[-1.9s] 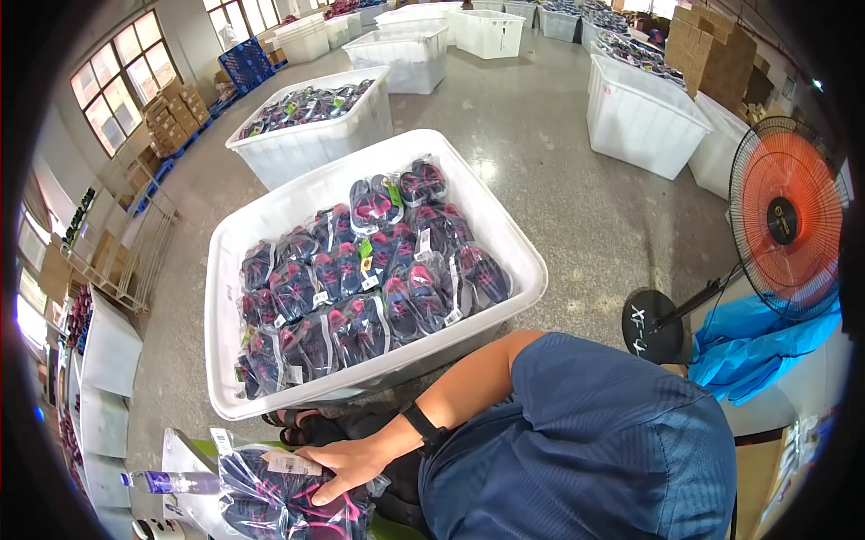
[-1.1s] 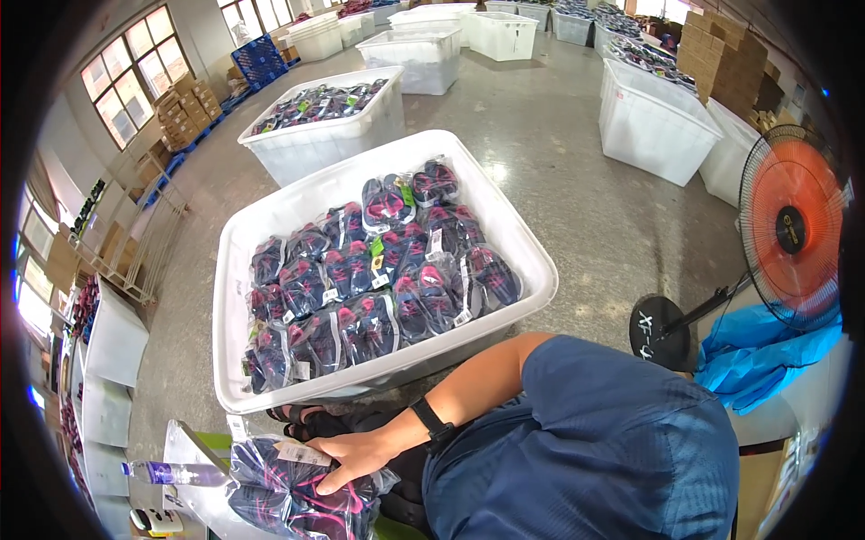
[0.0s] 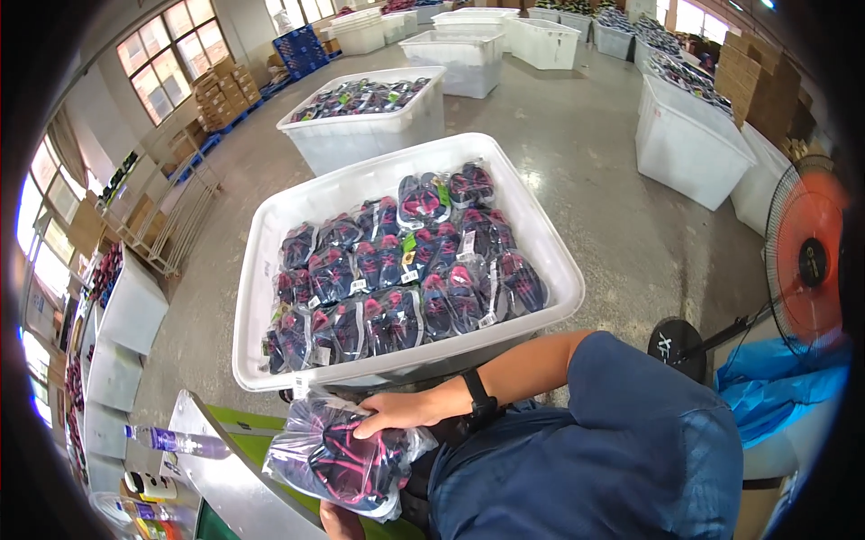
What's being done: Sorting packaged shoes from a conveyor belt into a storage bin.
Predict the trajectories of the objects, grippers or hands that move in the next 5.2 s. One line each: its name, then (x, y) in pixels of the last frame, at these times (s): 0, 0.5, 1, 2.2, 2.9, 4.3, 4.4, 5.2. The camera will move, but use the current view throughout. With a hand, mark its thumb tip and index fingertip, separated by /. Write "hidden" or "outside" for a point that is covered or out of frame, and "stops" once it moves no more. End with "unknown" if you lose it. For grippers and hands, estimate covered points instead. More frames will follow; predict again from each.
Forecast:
bagged pair of navy and pink shoes: (345, 456) (661, 38) hidden hidden hidden hidden hidden hidden
bagged pair of navy and pink shoes: hidden hidden hidden outside outside (345, 463) (350, 458) (360, 217)
left hand: (329, 504)/(330, 473) (332, 491)/(332, 472) (337, 483)/(342, 465) outside outside (311, 490)/(312, 474) (322, 482)/(312, 469) (340, 525)/(336, 513)
right hand: (357, 435)/(354, 435) (686, 58)/(670, 76) (471, 166)/(469, 174) (330, 375)/(309, 348) (325, 380)/(307, 353) (358, 485)/(309, 478) (361, 454)/(313, 439) (312, 357)/(294, 332)

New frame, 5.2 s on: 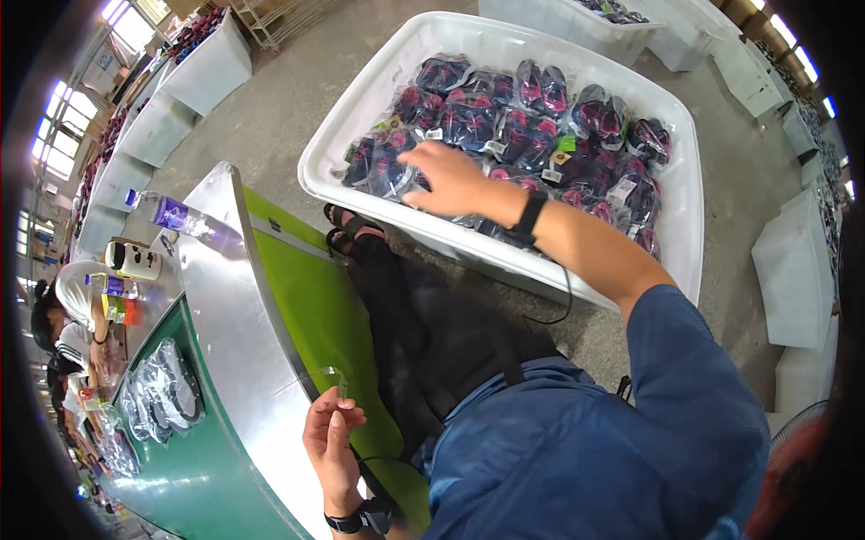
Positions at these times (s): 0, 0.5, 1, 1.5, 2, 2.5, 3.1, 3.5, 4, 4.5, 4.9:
bagged pair of navy and pink shoes: (176, 382) (176, 382) (183, 366) (200, 398) (210, 388) (268, 372) (309, 332) (303, 324) (365, 287) (402, 319) (405, 344)
left hand: (336, 412)/(336, 391) (255, 406)/(254, 386) (198, 373)/(183, 378) (231, 407)/(228, 395) (190, 416)/(198, 398) (227, 410)/(233, 374) (301, 371)/(270, 330) (285, 374)/(283, 334) (301, 357)/(333, 320) (425, 379)/(415, 374) (441, 405)/(433, 390)
right hand: (412, 196)/(407, 157) (391, 234)/(377, 186) (399, 231)/(381, 185) (400, 226)/(379, 183) (390, 231)/(372, 186) (335, 291)/(332, 267) (335, 354)/(324, 261) (324, 355)/(311, 261) (386, 281)/(369, 253) (416, 280)/(422, 297) (420, 317)/(422, 331)

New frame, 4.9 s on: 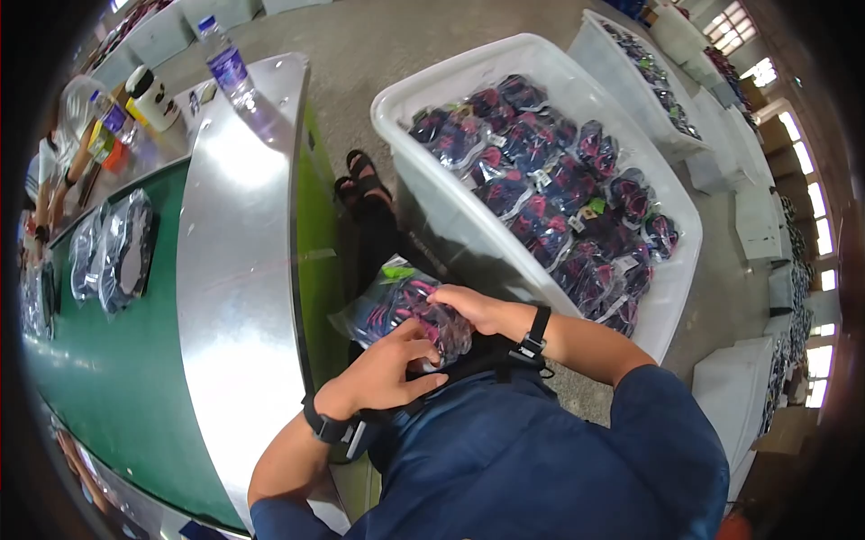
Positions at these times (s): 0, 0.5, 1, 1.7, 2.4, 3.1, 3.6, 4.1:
bagged pair of navy and pink shoes: (406, 313) (541, 118) (563, 116) stops
bagged pair of navy and pink shoes: (126, 250) (126, 250) (126, 250) (126, 250) (161, 235) (208, 300) (254, 295) (354, 279)
left hand: (442, 385)/(436, 367) (396, 313)/(390, 296) (408, 322)/(403, 310) (267, 261)/(269, 244) (145, 262)/(148, 275) (172, 333)/(152, 318) (217, 325)/(230, 307) (305, 302)/(314, 266)
right hand: (431, 293)/(423, 308) (594, 121)/(565, 124) (484, 189)/(489, 175) (448, 214)/(461, 172) (451, 223)/(465, 179) (448, 213)/(462, 171) (436, 216)/(441, 187) (404, 287)/(406, 218)

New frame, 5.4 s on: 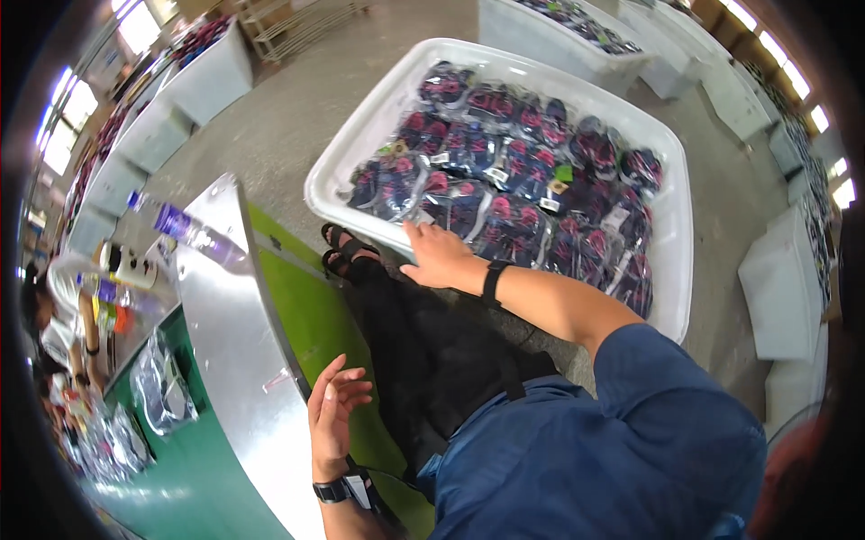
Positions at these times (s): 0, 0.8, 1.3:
left hand: (331, 384)/(345, 357) (301, 371)/(320, 349) (163, 382)/(158, 383)

